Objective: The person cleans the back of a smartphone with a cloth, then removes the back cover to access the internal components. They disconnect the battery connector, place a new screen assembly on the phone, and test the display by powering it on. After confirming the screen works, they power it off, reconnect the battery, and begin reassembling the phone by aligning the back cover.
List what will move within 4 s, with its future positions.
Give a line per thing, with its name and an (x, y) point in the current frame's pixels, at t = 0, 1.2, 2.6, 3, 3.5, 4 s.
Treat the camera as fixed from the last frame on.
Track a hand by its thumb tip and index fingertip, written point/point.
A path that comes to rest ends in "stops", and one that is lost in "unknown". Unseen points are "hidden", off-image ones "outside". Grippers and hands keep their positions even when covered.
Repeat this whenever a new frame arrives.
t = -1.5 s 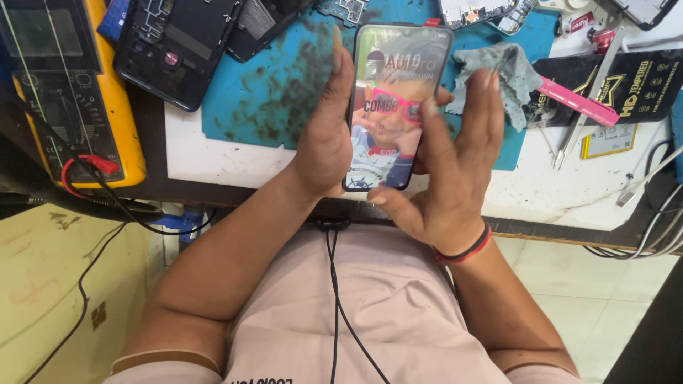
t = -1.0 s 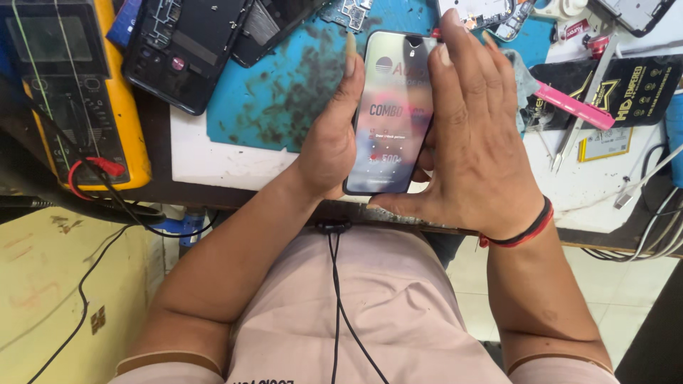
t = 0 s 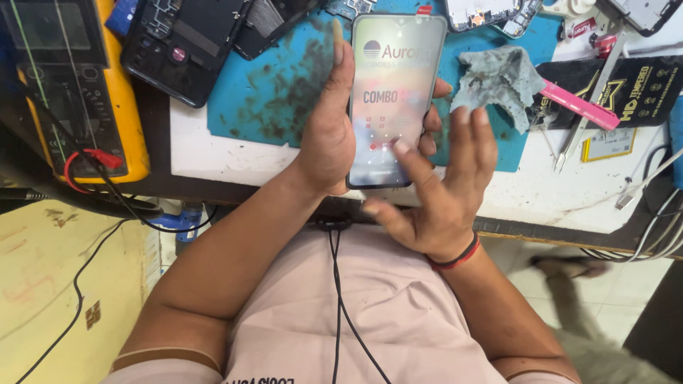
smartphone with open back: (392, 101) (392, 102) (398, 102) (386, 100) (367, 115) (401, 140)
left hand: (331, 50)/(422, 60) (332, 52)/(431, 86) (335, 53)/(434, 87) (314, 44)/(430, 81) (349, 130)/(376, 81) (368, 156)/(352, 85)
right hand: (362, 209)/(397, 147) (386, 200)/(409, 161) (372, 219)/(401, 170) (401, 212)/(426, 178) (398, 179)/(392, 156) (453, 165)/(447, 136)

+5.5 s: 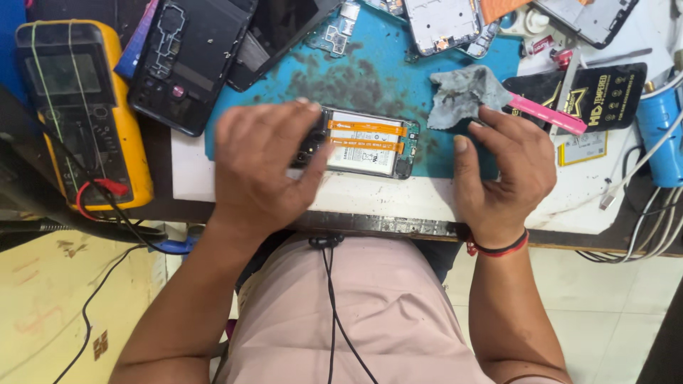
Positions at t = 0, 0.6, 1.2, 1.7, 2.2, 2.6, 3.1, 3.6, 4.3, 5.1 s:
small black speaker cover bracket: (168, 42) (178, 20) hidden hidden (404, 149) (405, 151) (407, 152) (406, 150) (404, 149) hidden
left hand: (323, 140)/(305, 103) (155, 85)/(150, 33) (264, 80)/(257, 32) (383, 138)/(384, 105) (387, 190)/(390, 168) (382, 187)/(386, 170) (384, 185)/(386, 170) (383, 186)/(389, 169) (383, 186)/(390, 170) (395, 211)/(398, 156)
right hand: (459, 138)/(472, 131) (458, 142)/(470, 135) (396, 152)/(408, 120) (442, 152)/(455, 132) (404, 177)/(424, 140) (401, 183)/(409, 132) (403, 188)/(412, 136) (400, 186)/(409, 136) (406, 171)/(412, 132) (413, 168)/(413, 123)

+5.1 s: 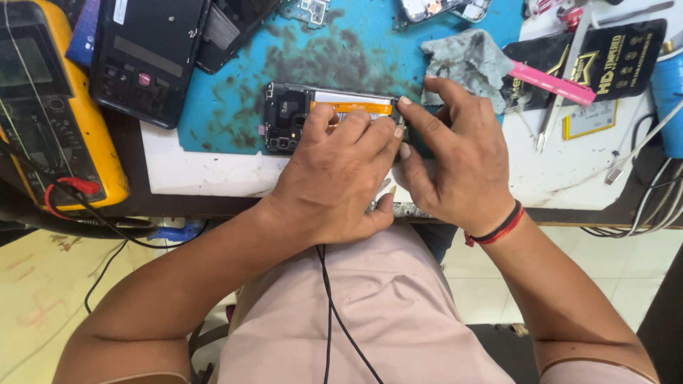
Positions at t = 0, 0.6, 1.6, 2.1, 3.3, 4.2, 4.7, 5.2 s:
smartphone with open back: (333, 117) (332, 120) (335, 120) (290, 114) (341, 125) (335, 120) stops
red precision screwdriver: (572, 17) (572, 17) (368, 23) (192, 27) (475, 110) (470, 117) (464, 130) (424, 126)
left hand: (388, 197)/(389, 137) (405, 200)/(389, 125) (393, 161)/(398, 130) (388, 167)/(399, 130) (389, 134)/(381, 124) (410, 169)/(395, 133) (407, 167)/(395, 131) (405, 166)/(395, 131)
right hand: (407, 149)/(404, 99) (513, 86)/(522, 71) unknown

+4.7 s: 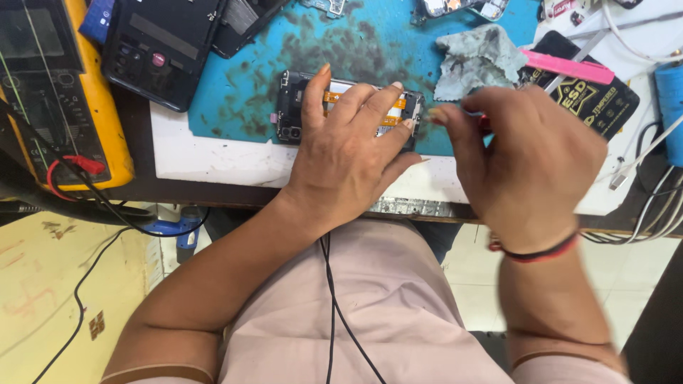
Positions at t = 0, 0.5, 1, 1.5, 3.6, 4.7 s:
smartphone with open back: (350, 110) (347, 111) (346, 114) (344, 117) (356, 126) (389, 97)
red precision screwdriver: (482, 123) (444, 116) (444, 119) (443, 123) outside outside
left hand: (417, 162)/(406, 126) (414, 161)/(405, 126) (414, 165)/(406, 129) (415, 162)/(407, 125) (337, 104)/(324, 54) (388, 128)/(371, 86)
right hand: (446, 120)/(478, 111) (456, 122)/(499, 115) (456, 126)/(487, 126) (445, 133)/(469, 123) (380, 31)/(385, 6) (502, 162)/(535, 107)

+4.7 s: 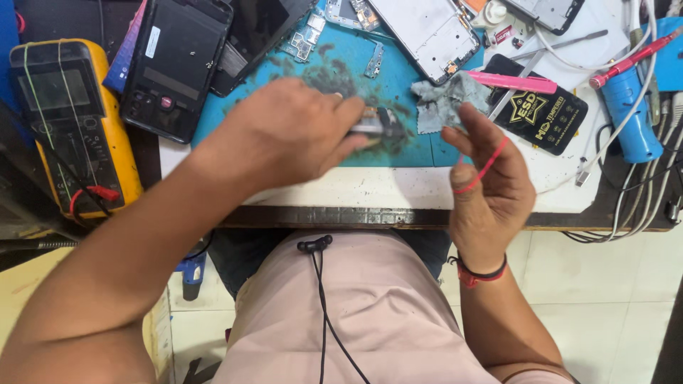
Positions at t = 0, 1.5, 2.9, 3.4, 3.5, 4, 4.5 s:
smartphone with open back: (357, 123) (387, 189) (352, 199) (356, 169) (369, 159) (356, 167) hidden
pink rubber band: (482, 167) (442, 193) (406, 161) (427, 128) (430, 113) (369, 114) hidden
left hand: (360, 148)/(343, 115) (362, 202)/(372, 169) (371, 213)/(372, 205) (348, 126)/(358, 126) (360, 134)/(370, 128) (362, 136)/(374, 129) (385, 186)/(395, 166)
right hand: (455, 168)/(478, 123) (419, 201)/(424, 181) (431, 102)/(386, 78) (447, 169)/(431, 119) (462, 183)/(445, 107) (419, 141)/(407, 128) (608, 84)/(634, 68)

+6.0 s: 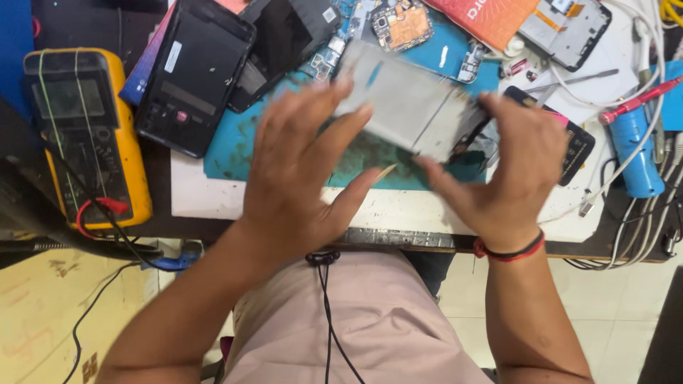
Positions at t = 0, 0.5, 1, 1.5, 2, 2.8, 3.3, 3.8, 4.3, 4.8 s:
silver-backed phone display panel: (411, 103) (399, 160) (390, 161) (388, 165) (392, 164) (401, 161) (404, 162) (404, 162) (391, 159) (389, 162)
left hand: (371, 170)/(363, 113) (369, 167)/(380, 148) (364, 179)/(378, 166) (367, 182)/(380, 169) (369, 182)/(383, 166) (380, 187)/(403, 168) (383, 185)/(402, 167) (388, 187)/(404, 168) (363, 168)/(375, 153) (366, 183)/(383, 167)
right hand: (424, 153)/(490, 103) (422, 174)/(436, 144) (420, 164)/(427, 156) (411, 166)/(424, 151) (447, 162)/(451, 152) (426, 161)/(447, 152) (459, 162)/(466, 145) (441, 164)/(453, 148) (430, 165)/(445, 152) (415, 158)/(435, 145)

